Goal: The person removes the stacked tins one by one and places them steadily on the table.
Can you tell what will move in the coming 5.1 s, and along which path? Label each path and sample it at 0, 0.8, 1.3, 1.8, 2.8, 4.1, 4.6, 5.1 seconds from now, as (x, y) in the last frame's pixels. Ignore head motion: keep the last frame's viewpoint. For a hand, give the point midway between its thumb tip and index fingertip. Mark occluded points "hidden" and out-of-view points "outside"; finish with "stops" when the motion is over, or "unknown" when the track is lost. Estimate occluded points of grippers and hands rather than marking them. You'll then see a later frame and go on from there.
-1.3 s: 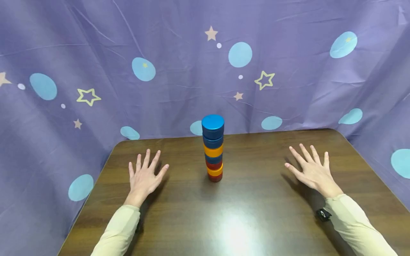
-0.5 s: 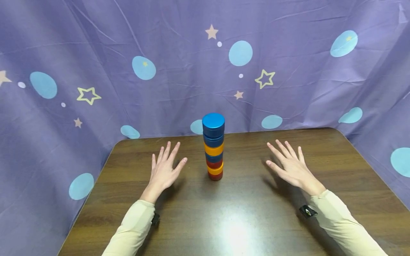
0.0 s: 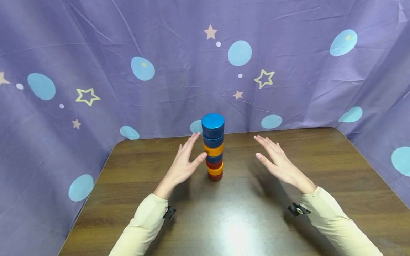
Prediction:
blue round tin: (213, 125) (213, 125) (213, 125) (212, 125) (232, 115) (241, 139) (239, 145) (237, 149)
left hand: (198, 142) (211, 133) (213, 128) (214, 130) stops
right hand: (252, 146) (227, 125) (211, 119) (206, 120) (226, 111) (234, 138) (233, 143) (231, 148)

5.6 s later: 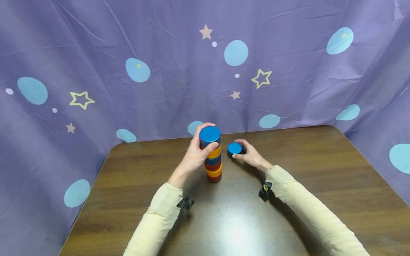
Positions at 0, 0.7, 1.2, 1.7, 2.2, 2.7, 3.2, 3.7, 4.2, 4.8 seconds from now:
blue round tin: (210, 137) (210, 137) (210, 137) (210, 137) (210, 137) (210, 137) (210, 137) (215, 136) (229, 129) (237, 135)
left hand: (211, 132) (211, 133) (211, 134) (210, 139) stops
right hand: (229, 148) (237, 133) (232, 129) (224, 129) (211, 133) (207, 133) (207, 134) (212, 132) (226, 126) (234, 132)

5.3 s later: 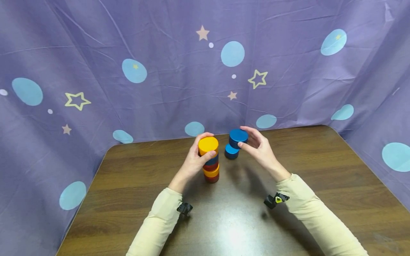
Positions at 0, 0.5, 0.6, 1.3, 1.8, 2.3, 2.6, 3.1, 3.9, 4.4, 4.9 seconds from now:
blue round tin: (238, 139) (241, 142) (242, 143) (245, 144) (248, 144) (248, 147) stops
left hand: (210, 142) (210, 142) (210, 143) (210, 142) (210, 142) (210, 142) (210, 143) (210, 142) (209, 143) (210, 144) (209, 151)
right hand: (236, 136) (237, 140) (238, 140) (241, 142) (244, 142) (243, 145) stops

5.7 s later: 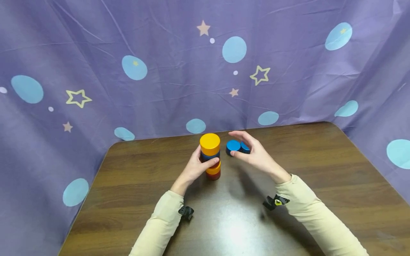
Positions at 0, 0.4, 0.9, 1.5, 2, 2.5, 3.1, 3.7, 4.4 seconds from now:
orange round tin: (210, 144) (210, 144) (210, 144) (210, 144) (216, 140) (228, 135) (238, 138) (249, 145) (260, 150)
right hand: (226, 143) (215, 142) (209, 143) (207, 142) (213, 138) (225, 134) (235, 137) (246, 144) (257, 148)

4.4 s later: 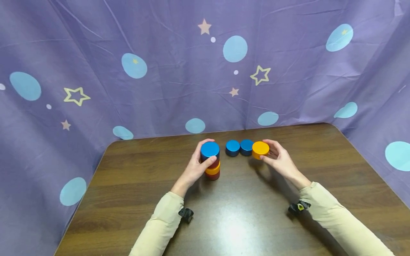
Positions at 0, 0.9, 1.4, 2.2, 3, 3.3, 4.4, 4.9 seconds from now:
right hand: (257, 149) (261, 146) (260, 146) (259, 145) (263, 141) (268, 137) (253, 139) (242, 142)

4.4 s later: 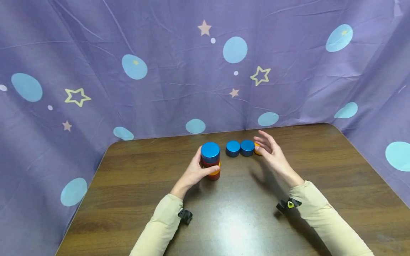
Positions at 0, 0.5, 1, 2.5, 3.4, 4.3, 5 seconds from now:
blue round tin: (210, 152) (210, 152) (210, 152) (211, 153) (224, 149) (245, 149) (266, 149)
right hand: (253, 139) (242, 142) (231, 146) (207, 151) (220, 147) (243, 148) (262, 146)

